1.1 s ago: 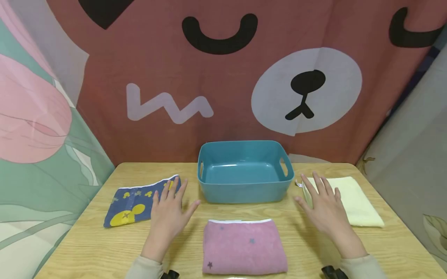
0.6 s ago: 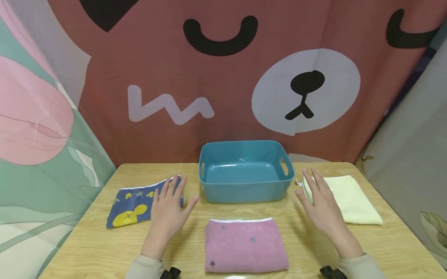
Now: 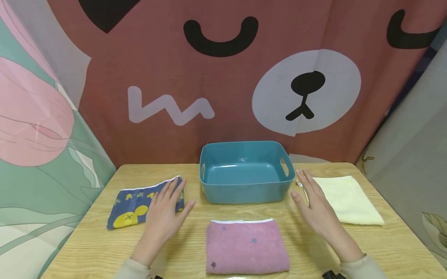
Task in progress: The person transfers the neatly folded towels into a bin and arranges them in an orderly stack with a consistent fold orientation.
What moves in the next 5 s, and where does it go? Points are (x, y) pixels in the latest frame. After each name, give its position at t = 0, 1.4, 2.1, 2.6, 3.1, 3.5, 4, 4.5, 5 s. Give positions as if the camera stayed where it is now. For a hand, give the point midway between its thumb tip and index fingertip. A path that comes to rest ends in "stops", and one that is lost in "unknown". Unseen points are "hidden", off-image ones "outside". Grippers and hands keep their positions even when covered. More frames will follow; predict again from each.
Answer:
left hand: (191, 191) (143, 201) (121, 200) (111, 200) (107, 200) (109, 197) (113, 196) (116, 200) (115, 205)
right hand: (296, 181) (240, 201) (212, 203) (195, 198) (184, 191) (174, 189) (167, 187) (171, 183) (174, 186)

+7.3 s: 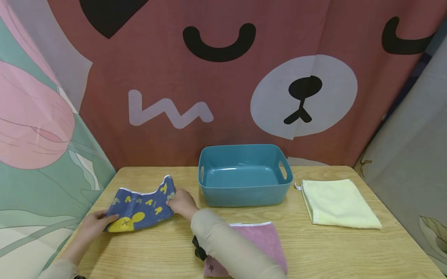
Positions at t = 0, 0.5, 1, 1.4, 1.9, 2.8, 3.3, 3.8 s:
blue towel with yellow mouse print: (140, 209) (137, 213) (137, 216) (136, 224) (141, 229) (172, 232) (193, 229) (211, 228)
right hand: (171, 202) (170, 208) (169, 210) (169, 219) (176, 227) (209, 231) (230, 231) (249, 232)

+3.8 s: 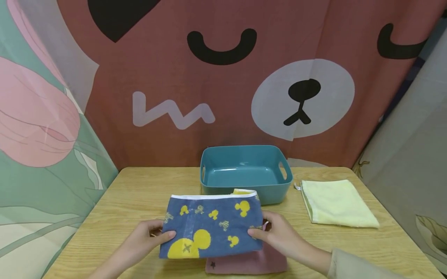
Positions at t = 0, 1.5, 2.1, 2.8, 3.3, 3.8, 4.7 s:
blue towel with yellow mouse print: (213, 225) (247, 227) (252, 212) (251, 197) (249, 186) (248, 177) (245, 162)
left hand: (178, 231) (215, 231) (218, 216) (216, 202) (215, 192) (215, 181) (214, 164)
right hand: (250, 229) (284, 231) (289, 217) (287, 201) (284, 190) (282, 181) (274, 165)

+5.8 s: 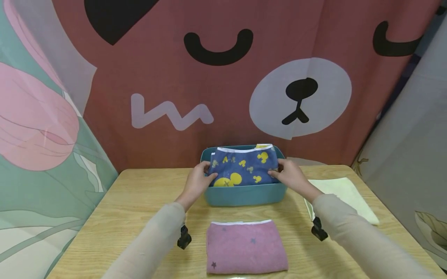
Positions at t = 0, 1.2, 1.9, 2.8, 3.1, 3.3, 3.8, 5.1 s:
blue towel with yellow mouse print: (243, 168) (241, 178) stops
left hand: (217, 170) (219, 172) (219, 171) (210, 176) (210, 187) (210, 196) (211, 217) (210, 244)
right hand: (274, 172) (270, 175) (271, 170) (274, 177) (279, 185) (282, 190) (283, 207) (285, 241)

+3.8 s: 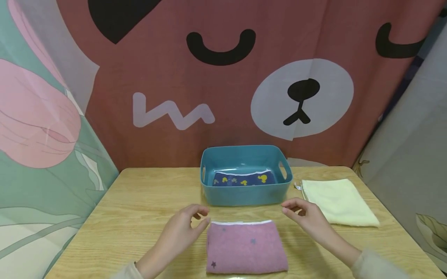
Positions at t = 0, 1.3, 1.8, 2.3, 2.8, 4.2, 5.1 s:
pink towel with stars: (246, 247) (246, 247) (246, 247) (246, 247) (246, 247) (249, 250) (253, 237)
left hand: (211, 217) (211, 244) (211, 250) (212, 251) (211, 253) (221, 256) (222, 245)
right hand: (284, 208) (285, 242) (284, 250) (285, 250) (282, 249) (279, 249) (286, 235)

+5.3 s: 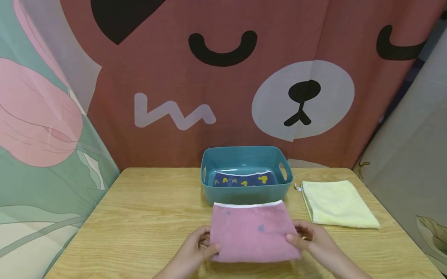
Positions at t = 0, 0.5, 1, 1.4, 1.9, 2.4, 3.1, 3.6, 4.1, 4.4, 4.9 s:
pink towel with stars: (254, 232) (254, 223) (255, 216) (255, 207) (256, 194) (256, 183) (254, 173) (250, 168) (248, 165) stops
left hand: (223, 240) (223, 231) (222, 223) (222, 214) (224, 201) (225, 189) (225, 180) (223, 176) (222, 172) stops
right hand: (288, 231) (289, 221) (290, 214) (290, 207) (291, 194) (291, 186) (287, 175) (282, 169) (280, 164) stops

